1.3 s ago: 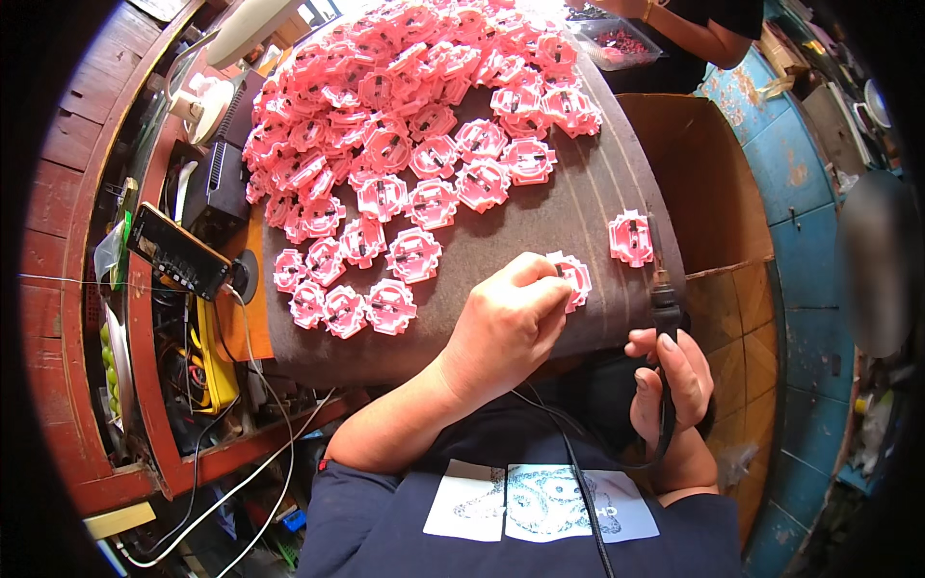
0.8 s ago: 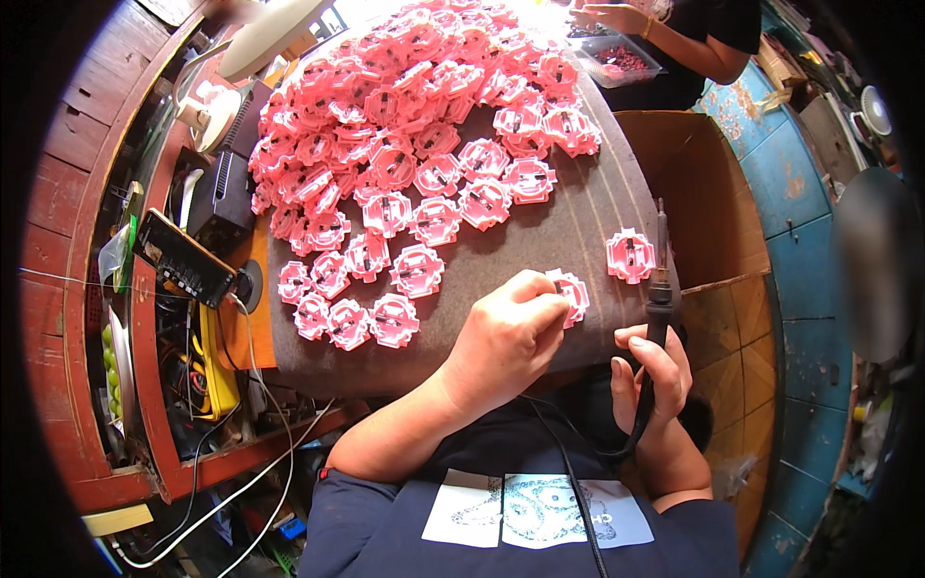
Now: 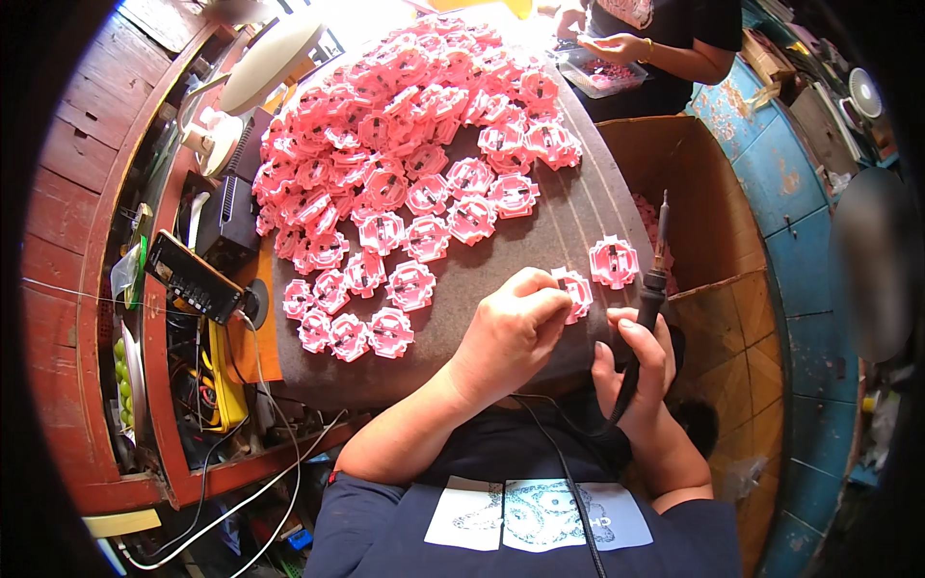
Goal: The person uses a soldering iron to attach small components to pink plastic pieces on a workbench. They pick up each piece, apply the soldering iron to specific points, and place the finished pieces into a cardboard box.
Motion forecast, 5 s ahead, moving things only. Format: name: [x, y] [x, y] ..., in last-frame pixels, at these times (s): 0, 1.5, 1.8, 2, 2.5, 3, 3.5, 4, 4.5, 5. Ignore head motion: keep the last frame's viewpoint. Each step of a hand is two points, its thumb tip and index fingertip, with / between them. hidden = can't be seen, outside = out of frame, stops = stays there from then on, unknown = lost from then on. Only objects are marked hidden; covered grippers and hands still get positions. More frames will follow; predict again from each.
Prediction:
black soldering iron: [652, 293] [588, 271] [597, 266] [593, 288] [584, 279] [600, 363] [597, 374] [596, 377] [592, 377] [631, 340]
pink plastic piece: [569, 295] [588, 249] stops
pink plastic piece: [513, 195] [536, 291] stops
left hand: [562, 314]/[570, 303] [536, 334]/[550, 301] [542, 318]/[550, 304] [543, 320]/[549, 305] [540, 319]/[549, 303] [538, 320]/[542, 308] stops
right hand: [598, 342]/[621, 321] [557, 323]/[561, 305] [561, 321]/[568, 300] [552, 337]/[556, 325] [550, 334]/[556, 316] [611, 434]/[616, 376] [604, 415]/[609, 389] [607, 416]/[608, 391] [605, 413]/[602, 392] [610, 413]/[642, 362]

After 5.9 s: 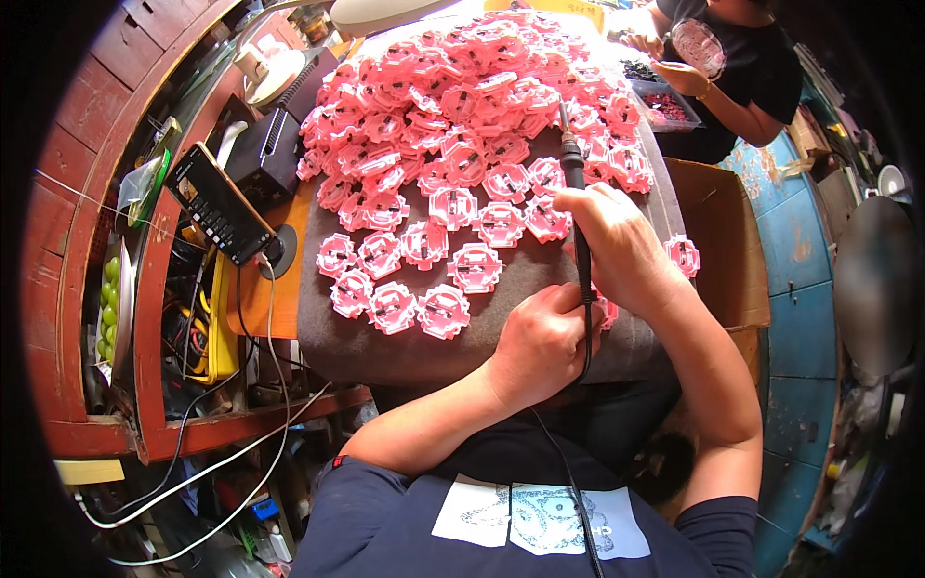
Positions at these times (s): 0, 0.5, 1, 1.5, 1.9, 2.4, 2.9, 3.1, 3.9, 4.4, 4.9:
black soldering iron: [574, 176] [572, 211] [714, 249] [660, 304] [645, 299] [646, 279] [647, 310] [649, 310] [657, 375] [626, 395] [624, 394]
pink plastic piece: [600, 308] [620, 291] [639, 274] [646, 281] stops
pink plastic piece: [546, 218] [548, 266] [547, 272] [569, 298] [581, 309] stops
left hand: [590, 330]/[601, 312] [595, 330]/[596, 319] [643, 308]/[643, 296] [568, 325]/[580, 295] [572, 338]/[587, 312] [581, 337]/[590, 321] [579, 337]/[585, 324] [578, 337]/[583, 323] [572, 340]/[583, 322] stops
right hand: [582, 232]/[563, 202] [577, 276]/[567, 244] [669, 316]/[685, 300] [600, 350]/[625, 341] [592, 340]/[606, 331] [592, 338]/[612, 318] [587, 354]/[606, 345] [587, 352]/[603, 344] [637, 452]/[659, 394] [628, 433]/[631, 415] [629, 431]/[630, 415]

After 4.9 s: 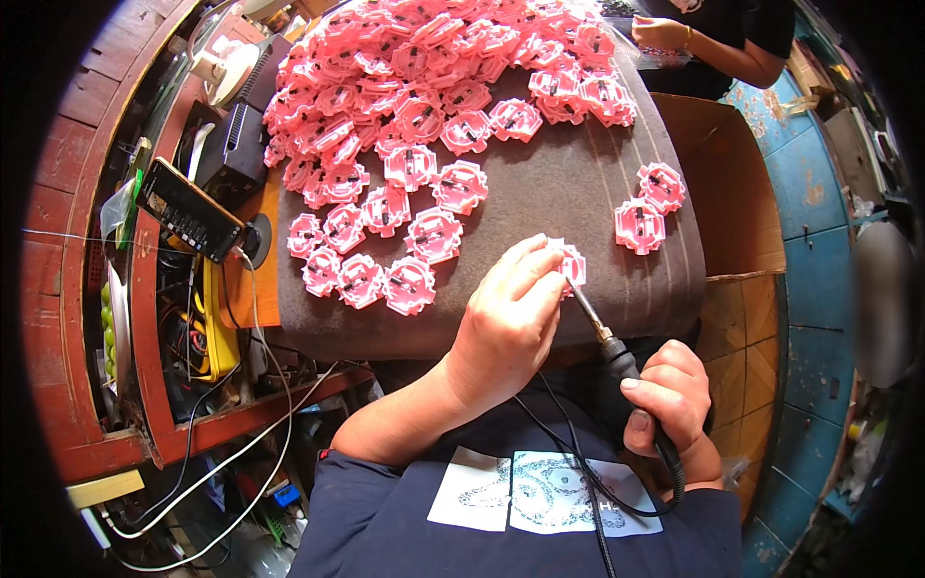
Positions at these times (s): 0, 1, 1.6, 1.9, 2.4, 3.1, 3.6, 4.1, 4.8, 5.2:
black soldering iron: [619, 358] [646, 350] [644, 346] [643, 343] [646, 342] [605, 226] [651, 194] [604, 232] [597, 231] [609, 222]
pink plastic piece: [565, 264] [565, 267] [565, 267] [565, 267] [564, 267] [552, 271] [620, 229] stops
pink plastic piece: [434, 234] [434, 234] [434, 234] [434, 234] [434, 234] [434, 234] [529, 247] [551, 254] stops
left hand: [555, 297]/[565, 277] [556, 298]/[564, 275] [554, 297]/[563, 276] [554, 297]/[563, 276] [554, 299]/[565, 277] [506, 287]/[499, 258] [541, 291]/[539, 266] [551, 291]/[559, 271] [545, 292]/[555, 270] [555, 288]/[564, 267]
right hand: [627, 400]/[625, 383] [643, 409]/[658, 376] [636, 403]/[652, 371] [635, 404]/[651, 369] [633, 398]/[653, 365] [556, 305]/[570, 268] [608, 256]/[609, 227] [577, 297]/[573, 268] [570, 290]/[567, 271] [574, 279]/[589, 253]

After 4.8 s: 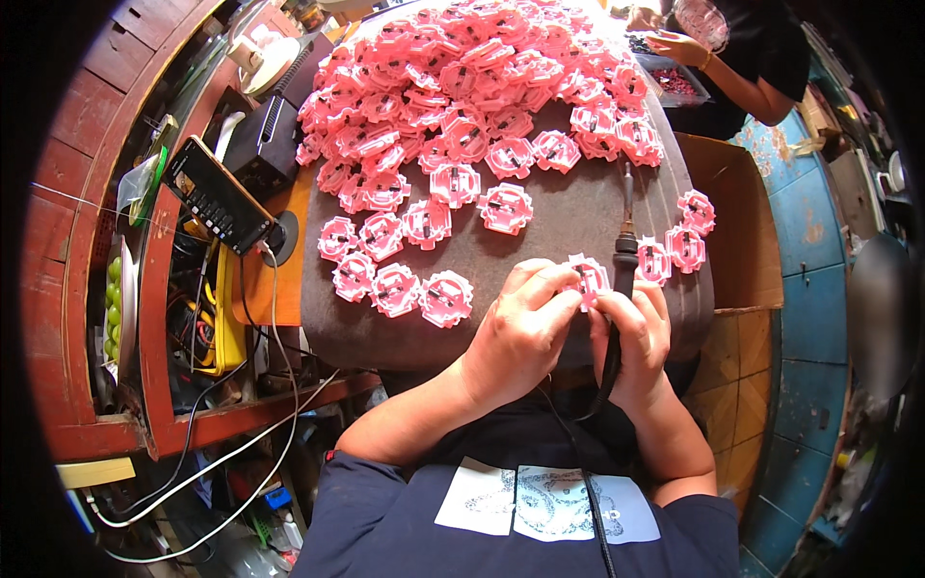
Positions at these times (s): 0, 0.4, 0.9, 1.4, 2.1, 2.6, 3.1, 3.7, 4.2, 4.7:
black soldering iron: [624, 262] [635, 254] [634, 276] [631, 274] [637, 369] [635, 371] [634, 373] [633, 374] [637, 371] [647, 366]
right hand: [594, 314]/[598, 296] [598, 304]/[617, 281] [593, 320]/[608, 309] [592, 326]/[605, 307] [635, 406]/[648, 387] [636, 404]/[645, 388] [644, 402]/[643, 393] [644, 405]/[640, 394] [640, 403]/[646, 388] [646, 400]/[654, 385]

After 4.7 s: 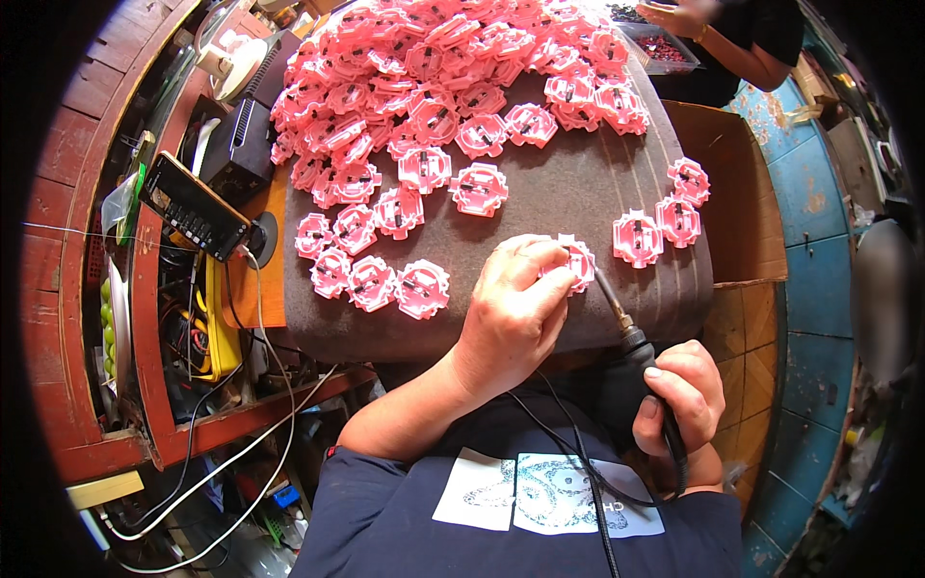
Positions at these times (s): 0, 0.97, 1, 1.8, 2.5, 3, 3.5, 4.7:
black soldering iron: [640, 351] [669, 280] [669, 282] [649, 242] [660, 207] [624, 238] [639, 233] [644, 334]
pink plastic piece: [572, 263] [570, 265] [570, 266] [575, 264] [608, 234] stops
pink plastic piece: [477, 189] [477, 189] [477, 189] [477, 189] [531, 229] [562, 266] stops
left hand: [560, 293]/[572, 275] [564, 300]/[573, 278] [564, 299]/[573, 278] [566, 294]/[578, 271] [538, 270]/[535, 248] [555, 303]/[563, 269] [566, 290]/[572, 274] [551, 286]/[561, 274]
right hand: [640, 387]/[647, 372] [611, 337]/[634, 324] [609, 332]/[633, 320] [586, 304]/[610, 276] [604, 265]/[616, 234] [577, 302]/[583, 278] [582, 292]/[601, 273] [623, 385]/[645, 354]

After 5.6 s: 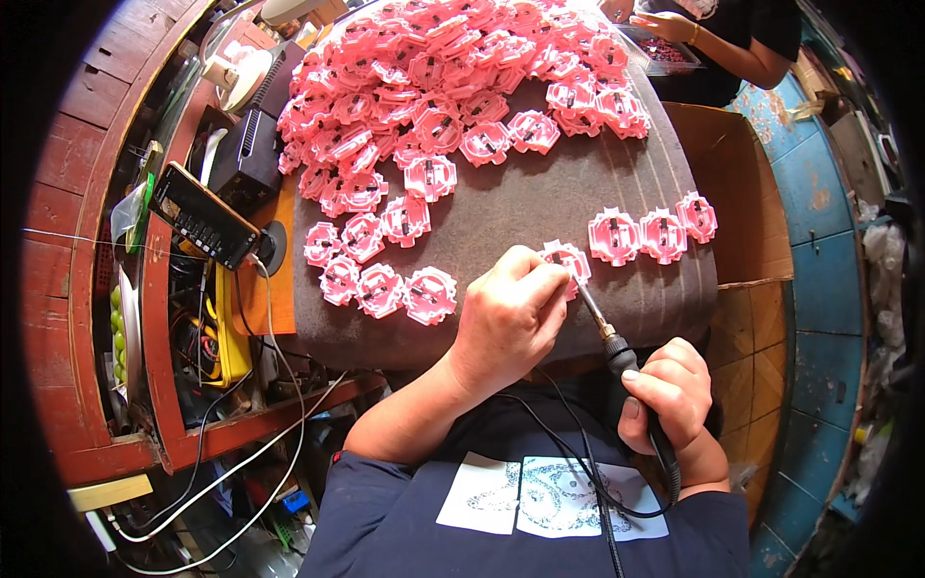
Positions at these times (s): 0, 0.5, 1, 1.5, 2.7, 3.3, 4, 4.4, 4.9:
black soldering iron: [622, 357] [625, 356] [645, 339] [665, 304] [593, 242] [602, 248] [602, 233] [601, 267] [618, 270]
pink plastic piece: [565, 269] [565, 268] [564, 269] [564, 269] [562, 263] [592, 240] stops
pink plastic piece: [429, 295] [429, 295] [429, 295] [429, 295] [436, 292] [535, 273] stops
left hand: [559, 288]/[567, 280] [562, 289]/[568, 281] [558, 290]/[565, 280] [562, 289]/[566, 280] [448, 337]/[441, 305] [538, 318]/[547, 290] [543, 302]/[551, 282] [542, 296]/[547, 283] [539, 293]/[543, 282]
right hand: [622, 388]/[627, 374] [626, 390]/[629, 375] [630, 381]/[647, 359] [621, 354]/[632, 338] [567, 300]/[552, 268] [564, 305]/[561, 290] [563, 302]/[565, 272] [556, 314]/[554, 303] [568, 331]/[577, 307]

